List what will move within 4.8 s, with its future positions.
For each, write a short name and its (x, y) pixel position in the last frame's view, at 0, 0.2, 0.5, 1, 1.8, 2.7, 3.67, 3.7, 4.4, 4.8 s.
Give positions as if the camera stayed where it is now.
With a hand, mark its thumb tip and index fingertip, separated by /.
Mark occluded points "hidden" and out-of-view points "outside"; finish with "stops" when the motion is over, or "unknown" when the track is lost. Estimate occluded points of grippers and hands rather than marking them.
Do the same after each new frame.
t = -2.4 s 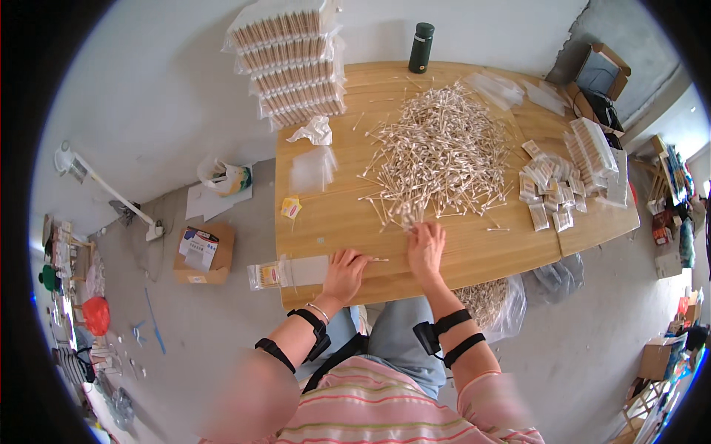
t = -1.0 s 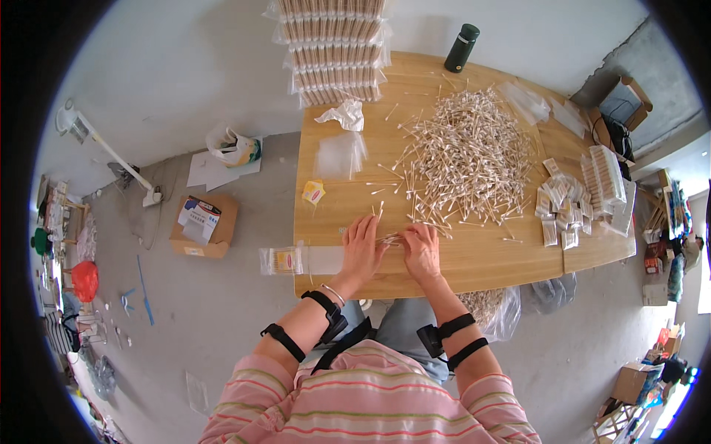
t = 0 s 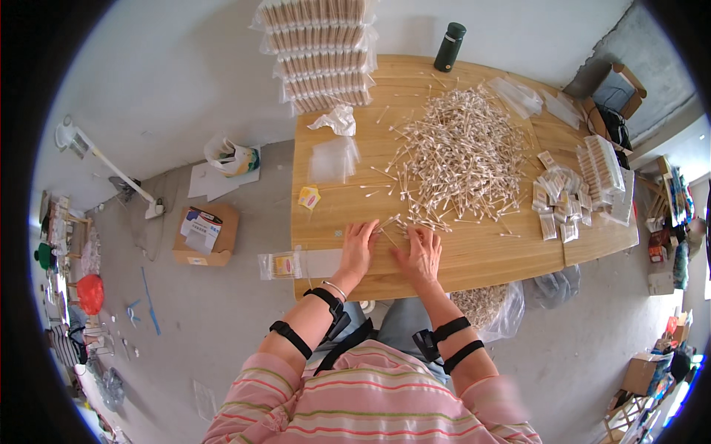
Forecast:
small bunch of cotton swabs: (386, 226) (387, 222) (390, 249) (387, 243) (390, 243) (376, 245) (391, 247) (390, 247) (389, 241) (382, 246)
left hand: (375, 233)/(378, 224) (376, 234)/(379, 226) (377, 253)/(379, 248) (378, 257)/(371, 232) (390, 259)/(386, 230) (374, 260)/(362, 228) (391, 264)/(386, 232) (390, 266)/(386, 234) (397, 251)/(381, 213) (382, 252)/(369, 225)
right hand: (407, 243)/(412, 232) (415, 242)/(417, 233) (428, 236)/(429, 230) (413, 239)/(413, 225) (414, 242)/(414, 227) (386, 236)/(385, 233) (410, 220)/(409, 212) (409, 219)/(408, 211) (413, 237)/(411, 226) (391, 251)/(399, 226)

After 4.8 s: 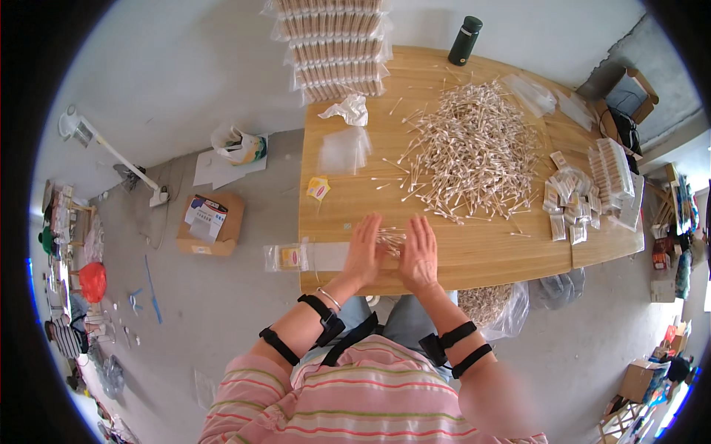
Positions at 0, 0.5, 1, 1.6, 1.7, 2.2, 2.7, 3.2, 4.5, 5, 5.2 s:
small bunch of cotton swabs: (391, 240) (379, 241) (385, 240) (385, 236) (383, 235) (377, 235) (389, 234) (379, 234) (386, 235) (375, 239) (380, 240)
left hand: (391, 246)/(379, 218) (360, 234)/(357, 216) (360, 232)/(356, 214) (357, 230)/(355, 214) (356, 232)/(353, 214) (356, 231)/(352, 213) (357, 216)/(349, 196) (364, 219)/(361, 202) (368, 226)/(366, 206) (356, 222)/(358, 207) (356, 223)/(358, 205)
right hand: (400, 245)/(409, 221) (369, 272)/(376, 237) (382, 279)/(384, 246) unknown

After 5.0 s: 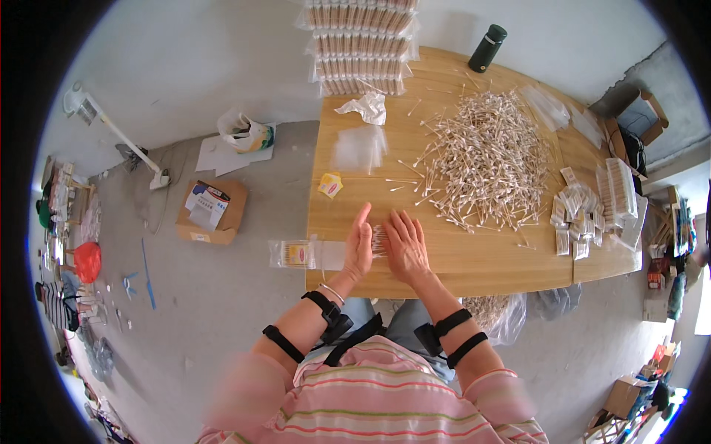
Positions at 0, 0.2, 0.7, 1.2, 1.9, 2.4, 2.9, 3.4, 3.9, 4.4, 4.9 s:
left hand: (366, 222)/(367, 206) (366, 223)/(368, 205) (360, 225)/(366, 208) (365, 234)/(368, 215) (362, 232)/(364, 213) (368, 225)/(368, 206) (371, 228)/(373, 209) (365, 231)/(370, 211) (358, 230)/(362, 210) (361, 227)/(369, 208) (351, 236)/(345, 214)
right hand: (388, 240)/(388, 218) (397, 233)/(398, 216) (377, 252)/(392, 218) (373, 270)/(384, 234) (399, 229)/(416, 202) (397, 223)/(397, 208) (398, 226)/(397, 211) (372, 274)/(386, 235) (368, 277)/(375, 237) (399, 235)/(411, 211) (389, 268)/(384, 246)

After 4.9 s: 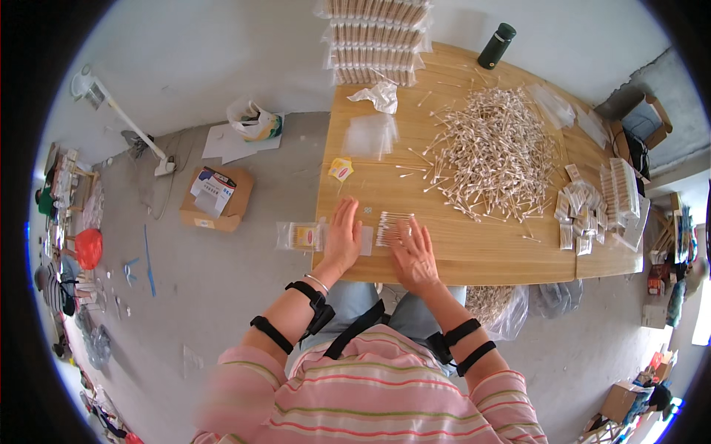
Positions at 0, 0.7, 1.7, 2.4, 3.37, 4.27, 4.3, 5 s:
single cotton swab: hidden hidden hidden hidden hidden (412, 222) (412, 222) (409, 237)
left hand: (359, 221)/(355, 200) (366, 226)/(364, 205) (367, 225)/(363, 203) (368, 226)/(364, 203) (368, 227)/(368, 212) (385, 224)/(383, 223) (385, 223)/(383, 222) (385, 215)/(382, 216)
right hand: (396, 255)/(392, 233) (407, 227)/(408, 223) (415, 224)/(414, 221) (406, 224)/(406, 220) (413, 224)/(410, 217) (416, 230)/(415, 227) (414, 230)/(413, 227) (413, 245)/(411, 243)

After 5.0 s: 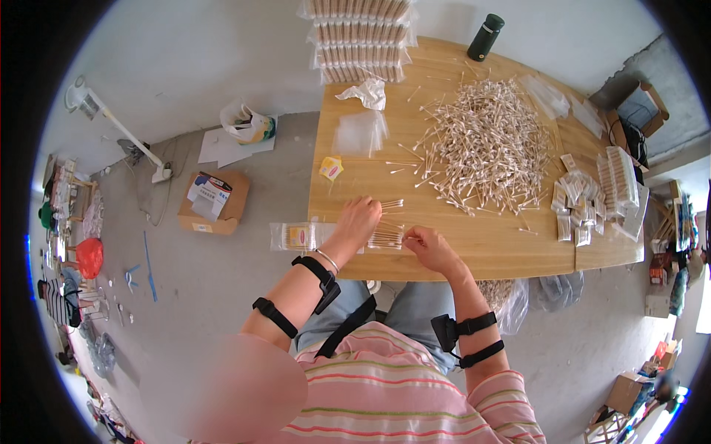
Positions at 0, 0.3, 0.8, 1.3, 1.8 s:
left hand: (377, 213)/(375, 214) (370, 207)/(368, 205) (400, 234)/(398, 229) (379, 217)/(379, 202) (376, 229)/(376, 223)
right hand: (407, 241)/(405, 240) (398, 236)/(392, 234) (402, 228)/(398, 235) (509, 291)/(516, 293) (449, 246)/(450, 244)

